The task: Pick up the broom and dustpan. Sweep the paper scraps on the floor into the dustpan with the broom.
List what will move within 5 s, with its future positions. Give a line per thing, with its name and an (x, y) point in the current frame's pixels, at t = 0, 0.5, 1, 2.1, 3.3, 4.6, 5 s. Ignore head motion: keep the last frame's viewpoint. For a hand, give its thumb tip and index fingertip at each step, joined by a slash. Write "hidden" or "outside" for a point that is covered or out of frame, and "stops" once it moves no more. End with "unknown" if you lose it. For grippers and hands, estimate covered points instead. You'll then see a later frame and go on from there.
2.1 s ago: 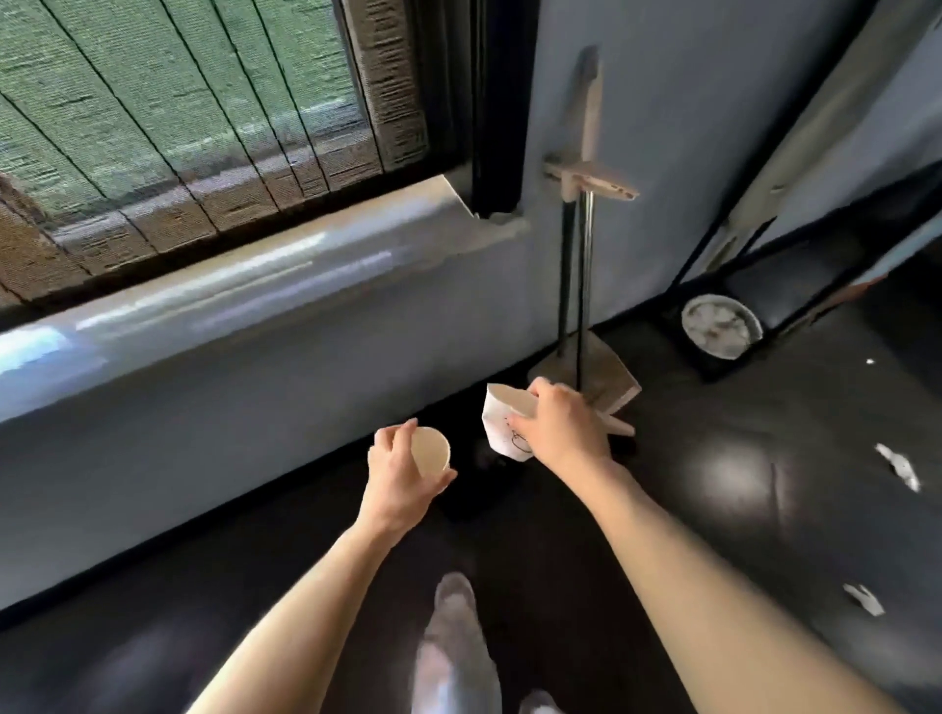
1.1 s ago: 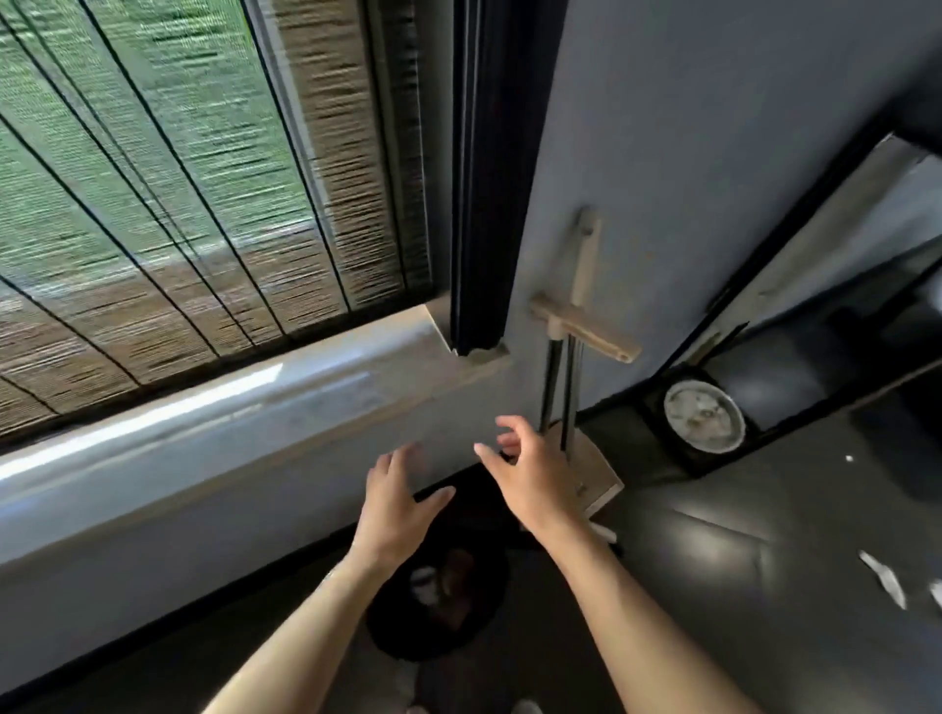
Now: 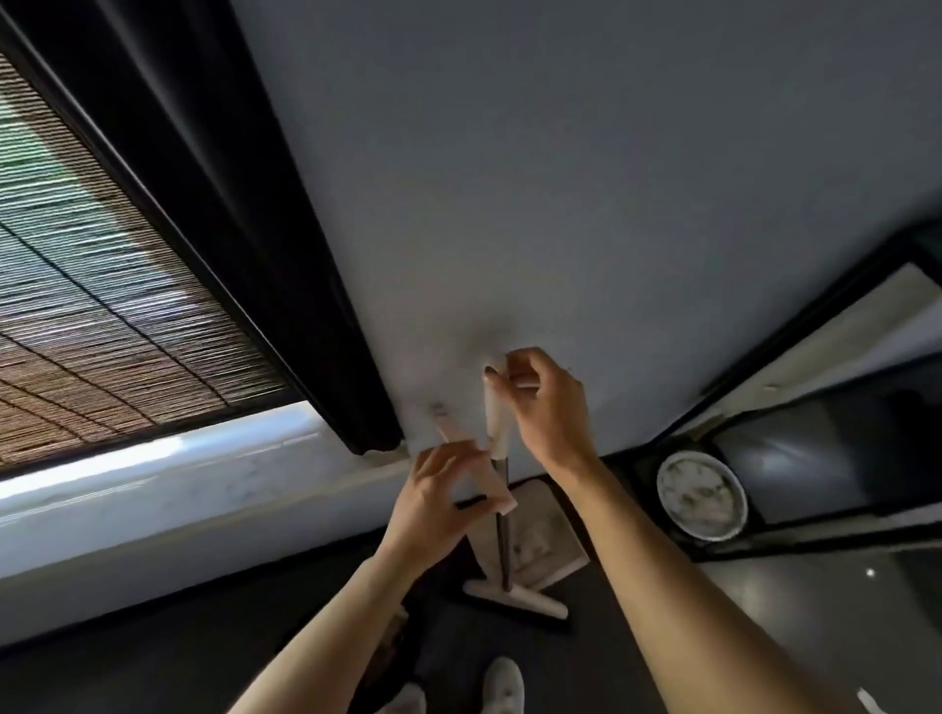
beige broom with metal handle: (502, 493) (532, 541) (654, 666) outside outside hidden hidden
beige long-handled dustpan: (530, 539) (516, 544) (512, 568) outside outside outside outside
left hand: (507, 500)/(488, 448) (512, 505)/(492, 462) (619, 599)/(563, 574) outside outside unknown
right hand: (485, 371)/(496, 368) (542, 462)/(568, 454) outside unknown

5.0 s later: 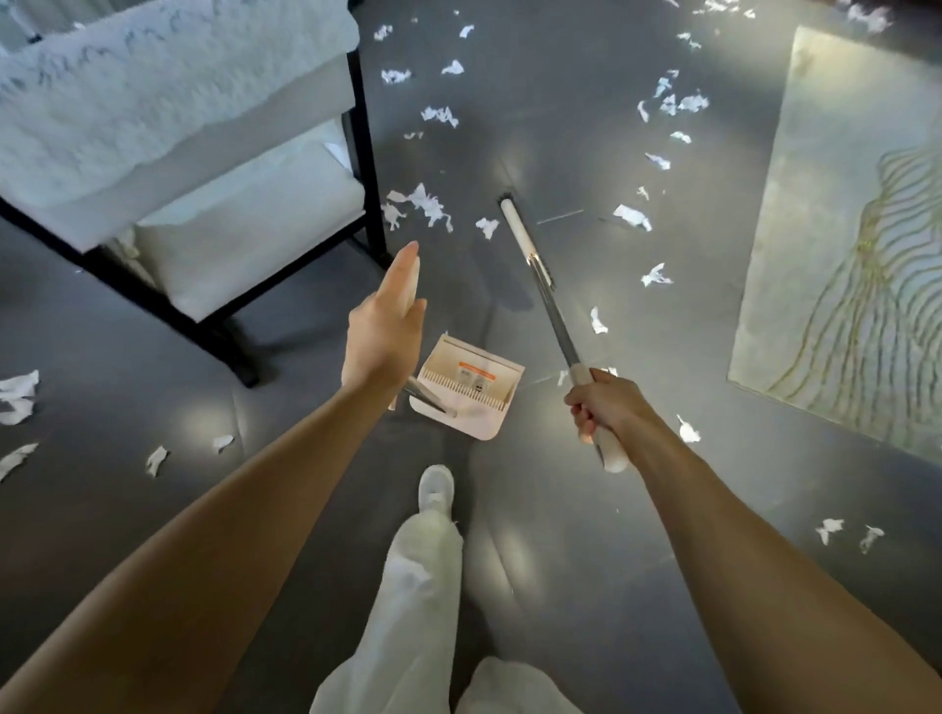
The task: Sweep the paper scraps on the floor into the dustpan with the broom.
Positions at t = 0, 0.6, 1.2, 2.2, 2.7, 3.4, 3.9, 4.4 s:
beige broom with metal handle: (559, 324) (574, 59) outside outside outside outside outside outside
beige long-handled dustpan: (468, 387) (514, 75) outside outside outside outside outside outside
left hand: (414, 302)/(411, 242) (486, 14)/outside outside outside outside outside outside outside
right hand: (574, 408)/(567, 390) (572, 108)/(577, 108) outside outside outside outside outside outside

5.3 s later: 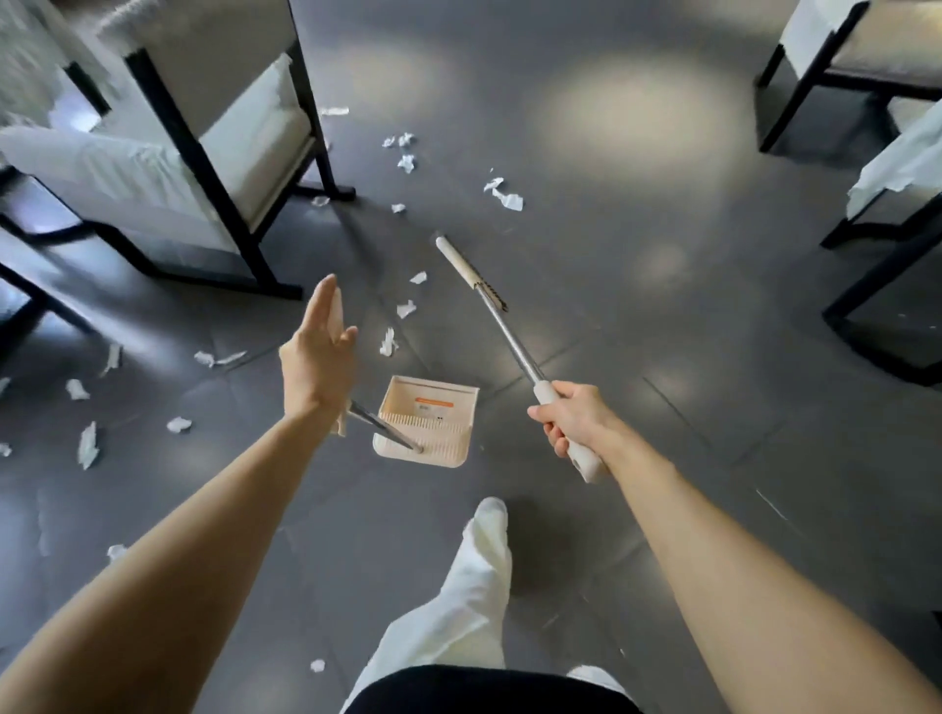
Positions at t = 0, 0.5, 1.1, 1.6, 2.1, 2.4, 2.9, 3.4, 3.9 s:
beige broom with metal handle: (512, 339) (560, 76) outside outside outside outside outside outside outside
beige long-handled dustpan: (427, 421) (510, 120) outside outside outside outside outside outside outside
left hand: (351, 328)/(330, 272) (458, 58)/(441, 24) outside outside outside outside outside outside outside
right hand: (531, 412)/(532, 400) (572, 114)/(570, 106) outside outside outside outside outside outside outside

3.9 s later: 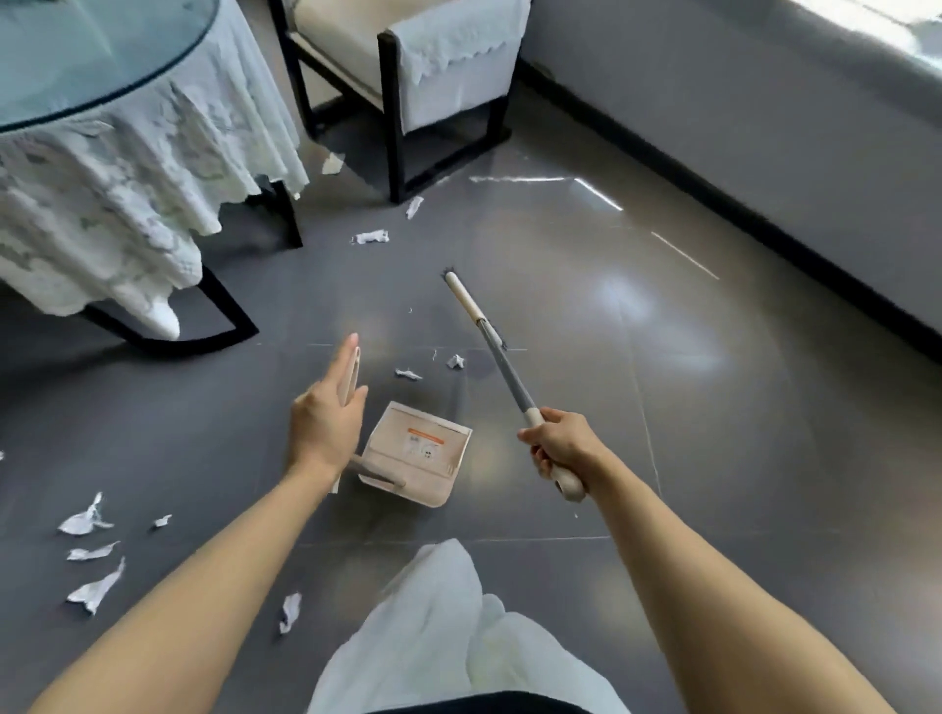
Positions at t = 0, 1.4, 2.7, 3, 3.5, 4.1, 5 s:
beige broom with metal handle: (508, 371) (533, 276) (496, 382) (441, 345) (389, 340) (473, 301) (477, 103)
beige long-handled dustpan: (415, 453) (515, 300) (519, 451) (484, 450) (426, 399) (445, 356) (466, 122)
thin twisted paper scrap: (408, 374) (408, 374) (363, 455) (348, 450) (348, 450) hidden hidden
small crumpled paper scrap: (455, 361) (455, 361) (381, 467) (372, 466) (372, 466) hidden hidden
left hand: (364, 390)/(353, 331) (460, 305)/(437, 270) (471, 487)/(428, 467) (441, 493)/(392, 482) (364, 449)/(317, 437) (403, 373)/(360, 349) (417, 124)/(391, 94)
right hand: (521, 438)/(520, 427) (583, 295)/(569, 299) (551, 394)/(534, 397) (501, 354)/(485, 357) (441, 333)/(432, 342) (531, 286)/(510, 298) (525, 129)/(507, 126)

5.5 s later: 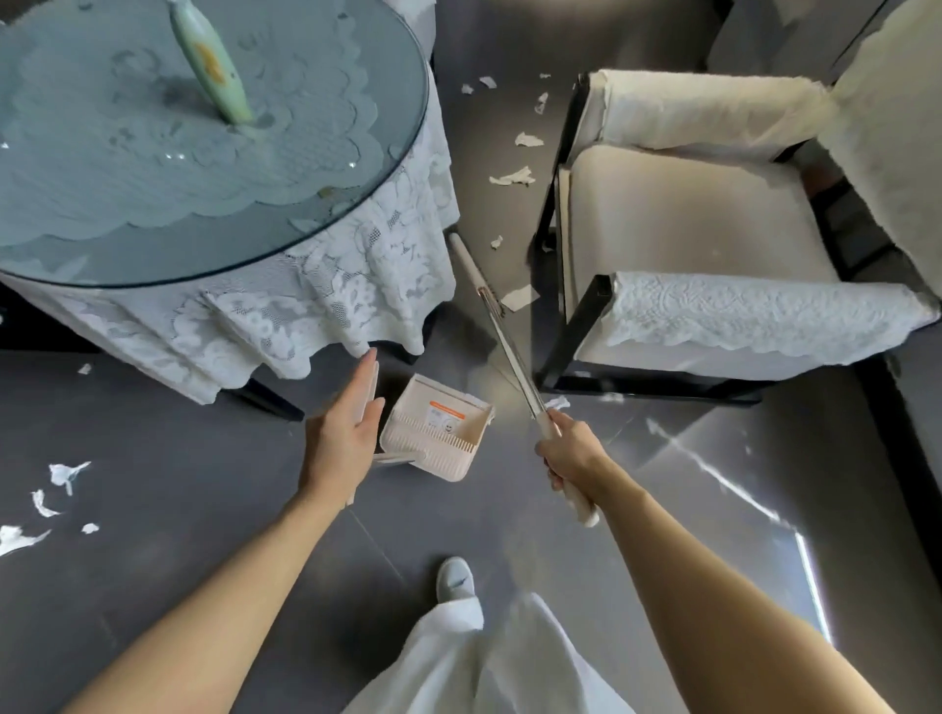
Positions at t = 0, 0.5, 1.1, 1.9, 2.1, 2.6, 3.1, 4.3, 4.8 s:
beige broom with metal handle: (518, 371) (538, 215) (533, 212) (475, 422) (516, 447) (501, 517) (491, 461) (199, 689) outside
beige long-handled dustpan: (437, 427) (496, 239) (496, 206) (375, 474) (370, 523) (379, 591) (371, 570) outside outside
narrow white paper scrap: (558, 403) (558, 403) (558, 403) (558, 403) (558, 403) (516, 469) (456, 440) hidden hidden
flat white paper scrap: (520, 297) (520, 297) (520, 297) (443, 421) (438, 469) (438, 469) (438, 469) hidden hidden
left hand: (375, 407)/(370, 352) (451, 220)/(450, 170) (454, 194)/(451, 149) (298, 431)/(297, 372) (296, 492)/(293, 433) (283, 568)/(279, 508) (292, 529)/(284, 473) outside/(46, 713) outside
right hand: (548, 447)/(540, 413) (560, 266)/(555, 261) (560, 249)/(558, 251) (508, 484)/(498, 489) (556, 529)/(541, 525) (522, 597)/(511, 590) (521, 533)/(510, 515) outside outside

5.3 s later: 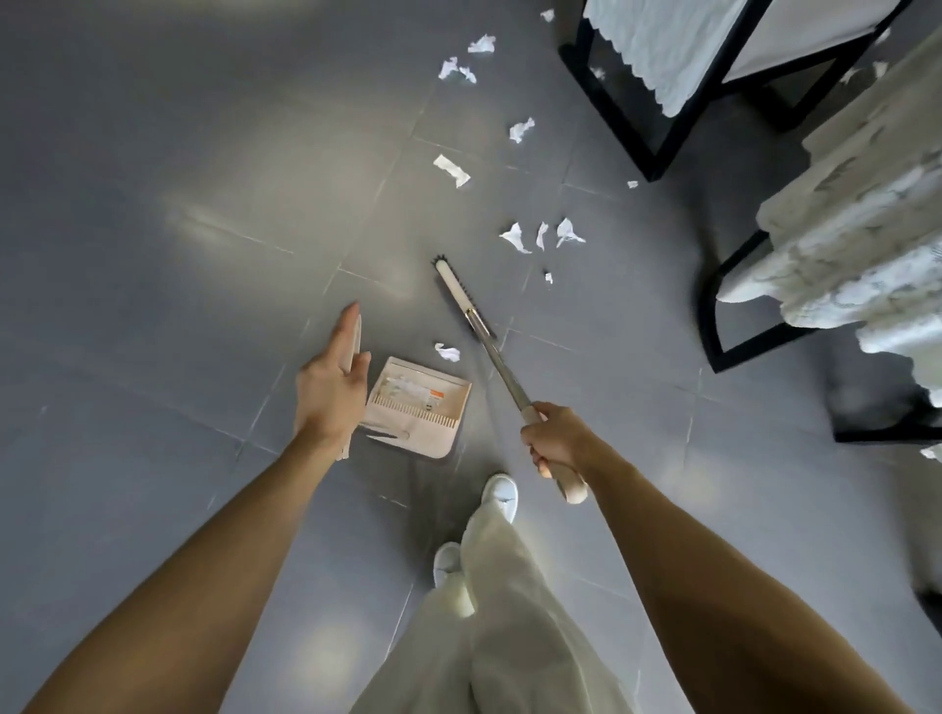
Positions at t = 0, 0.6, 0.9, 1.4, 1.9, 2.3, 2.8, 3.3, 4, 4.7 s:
beige broom with metal handle: (505, 372) (468, 366) (443, 415) (480, 326) (591, 203) (615, 154) (518, 130) (544, 117) (514, 128) (669, 39)
beige long-handled dustpan: (417, 406) (388, 374) (360, 397) (375, 348) (495, 197) (506, 128) (466, 81) (456, 71) (472, 89) outside
pointed white paper scrap: (514, 237) (514, 237) (514, 237) (514, 237) (514, 237) (514, 237) (494, 89) hidden hidden hidden
left hand: (360, 354)/(349, 302) (319, 307)/(310, 260) (312, 312)/(305, 261) (321, 284)/(317, 235) (444, 148)/(453, 101) (449, 71)/(456, 29) (445, 11)/outside (450, 25)/outside (490, 21)/outside outside
right hand: (528, 436)/(521, 412) (511, 431)/(512, 425) (490, 514)/(476, 480) (509, 436)/(509, 389) (604, 276)/(610, 248) (632, 214)/(625, 208) (535, 180)/(527, 173) (524, 179)/(547, 165) (491, 179)/(505, 173) (674, 83)/(664, 85)

